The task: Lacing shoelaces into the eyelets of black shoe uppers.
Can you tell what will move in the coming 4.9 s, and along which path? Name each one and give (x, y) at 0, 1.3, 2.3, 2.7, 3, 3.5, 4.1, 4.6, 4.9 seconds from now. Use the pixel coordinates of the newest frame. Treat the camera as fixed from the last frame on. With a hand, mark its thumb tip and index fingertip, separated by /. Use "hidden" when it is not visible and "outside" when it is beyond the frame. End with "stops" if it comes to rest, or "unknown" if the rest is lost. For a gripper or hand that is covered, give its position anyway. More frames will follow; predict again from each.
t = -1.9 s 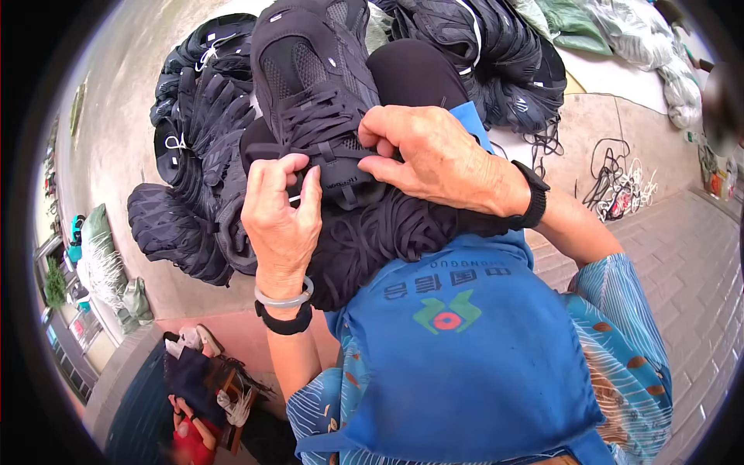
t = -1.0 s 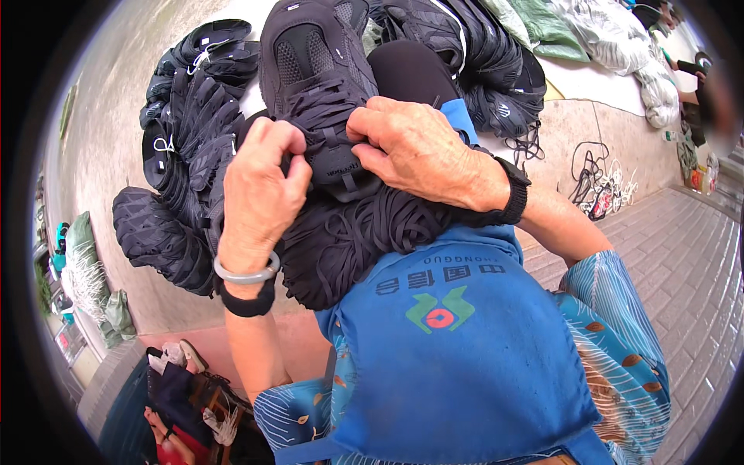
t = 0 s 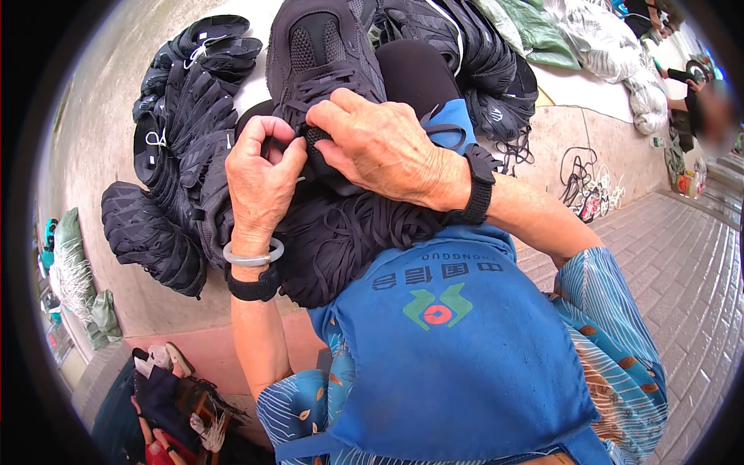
black shoelace: (319, 90) (316, 89) (331, 91) (327, 90) (325, 92) (333, 98) stops
left hand: (299, 140)/(289, 136) (307, 133)/(293, 131) (311, 132)/(308, 123) (307, 125)/(306, 117) (306, 126)/(317, 114) (317, 130)/(305, 141) (330, 130)/(315, 138) (295, 130)/(290, 117) (289, 134)/(288, 125)
right hand: (327, 147)/(319, 123) (326, 143)/(319, 124) (352, 144)/(345, 129) (334, 144)/(332, 131) (343, 132)/(330, 119) (373, 130)/(370, 104) (481, 117)/(485, 114) (414, 121)/(415, 110) (375, 124)/(386, 121)

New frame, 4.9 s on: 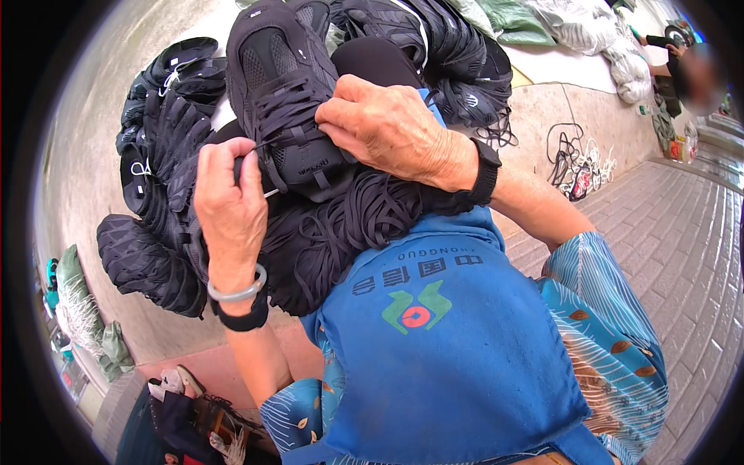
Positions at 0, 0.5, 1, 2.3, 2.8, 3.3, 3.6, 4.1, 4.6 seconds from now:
left hand: (248, 154)/(246, 145) (247, 183)/(242, 184) (263, 182)/(262, 187) (250, 186)/(250, 186) (282, 158)/(270, 158) (283, 155)/(271, 151) (286, 156)/(276, 156) (255, 176)/(275, 150) (230, 189)/(239, 167)
right hand: (328, 130)/(339, 125) (324, 132)/(327, 125) (323, 133)/(323, 123) (320, 137)/(326, 130) (319, 132)/(320, 127) (319, 134)/(316, 123) (317, 140)/(318, 124) (326, 141)/(322, 133) (342, 135)/(345, 110)

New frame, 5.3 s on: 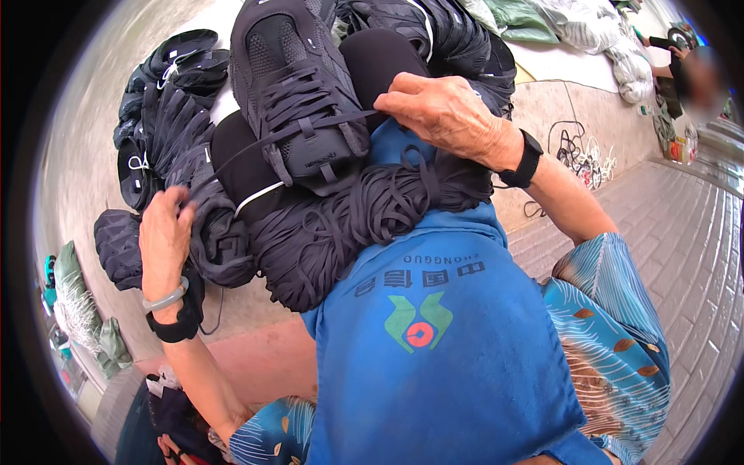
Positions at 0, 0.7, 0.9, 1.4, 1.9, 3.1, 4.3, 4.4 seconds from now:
left hand: (192, 204)/(185, 191) (191, 211)/(185, 196) (165, 208)/(163, 201) (242, 201)/(225, 173) (259, 192)/(268, 188) (260, 193)/(269, 200) (255, 146)/(260, 147) (255, 146)/(260, 147)
right hand: (398, 117)/(386, 107) (376, 131)/(368, 109) (371, 123)/(354, 89) (372, 106)/(367, 77) (412, 153)/(408, 126) (408, 157)/(410, 152) (371, 120)/(373, 113) (368, 120)/(370, 114)

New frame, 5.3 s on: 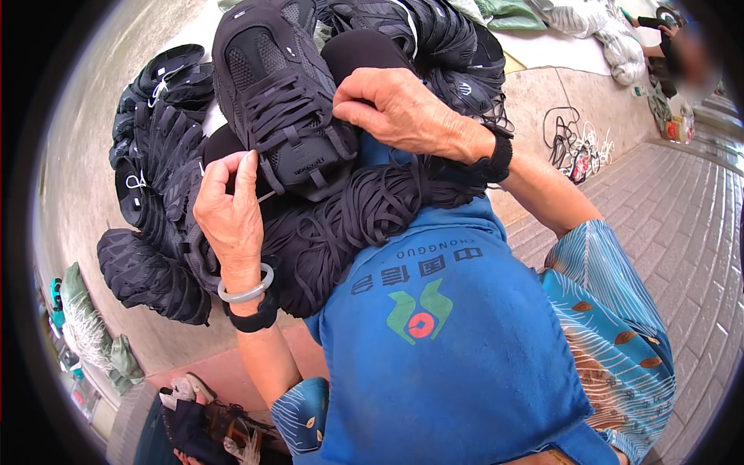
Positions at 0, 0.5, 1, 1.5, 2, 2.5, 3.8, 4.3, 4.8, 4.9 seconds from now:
black shoelace: (284, 114) (281, 116) (285, 107) (280, 112) (259, 143) (274, 143) (287, 117) stops
left hand: (253, 156)/(246, 157) (266, 167)/(249, 148) (262, 157)/(262, 142) (288, 174)/(278, 177) (475, 349)/(489, 341) (318, 206)/(358, 204) (288, 180)/(320, 188) (293, 173)/(319, 171) (307, 196)/(301, 188) (313, 203)/(320, 210)
right hand: (339, 113)/(340, 107) (337, 140)/(351, 109) (346, 132)/(352, 117) (339, 139)/(331, 127) (376, 279)/(371, 267) (566, 409)/(552, 408) (337, 242)/(343, 227) (350, 260)/(353, 245) (353, 203)/(345, 196) (348, 198)/(336, 195)

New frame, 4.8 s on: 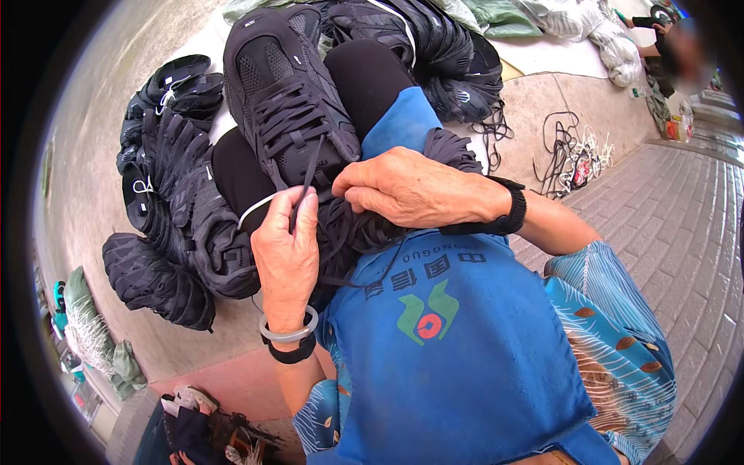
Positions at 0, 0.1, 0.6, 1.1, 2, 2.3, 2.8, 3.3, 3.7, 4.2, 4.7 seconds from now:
left hand: (309, 194)/(304, 188) (314, 199)/(321, 209) (320, 230)/(340, 248) (100, 334)/(101, 325) (248, 208)/(242, 184) (255, 204)/(257, 199) (250, 201)/(259, 191) (260, 186)/(264, 178) (259, 175)/(261, 175) (252, 165)/(262, 167) (254, 166)/(259, 169)
right hand: (353, 200)/(346, 195) (348, 196)/(337, 194) (326, 152)/(311, 172) (382, 41)/(372, 55) (384, 140)/(381, 133) (386, 136)/(383, 130) (383, 143)/(379, 138) (391, 123)/(385, 114) (384, 126)/(377, 118) (355, 126)/(353, 121) (357, 124)/(356, 117)

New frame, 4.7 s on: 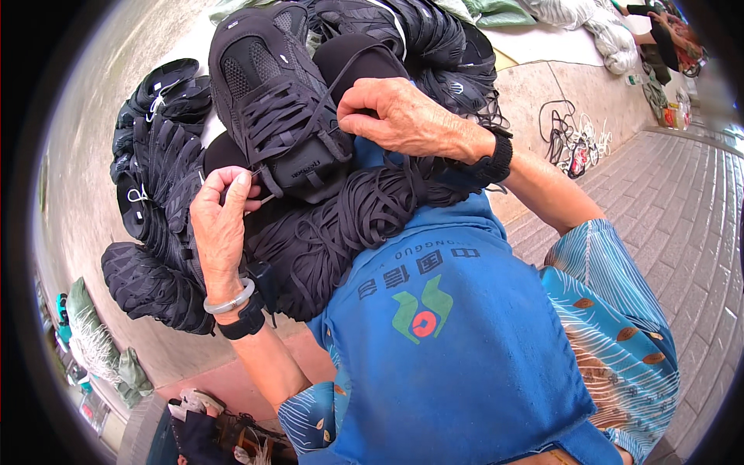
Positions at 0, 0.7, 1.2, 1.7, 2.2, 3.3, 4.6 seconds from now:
left hand: (243, 172)/(249, 174) (255, 168)/(257, 170) (279, 183)/(249, 168) (255, 178)/(253, 159) (267, 164)/(268, 153) (341, 229)/(330, 204) (238, 228)/(254, 235)
right hand: (347, 123)/(345, 115) (328, 127)/(333, 127) (337, 161)/(345, 131) (346, 137)/(349, 123) (350, 149)/(338, 135) (364, 226)/(361, 228) (364, 130)/(358, 146)

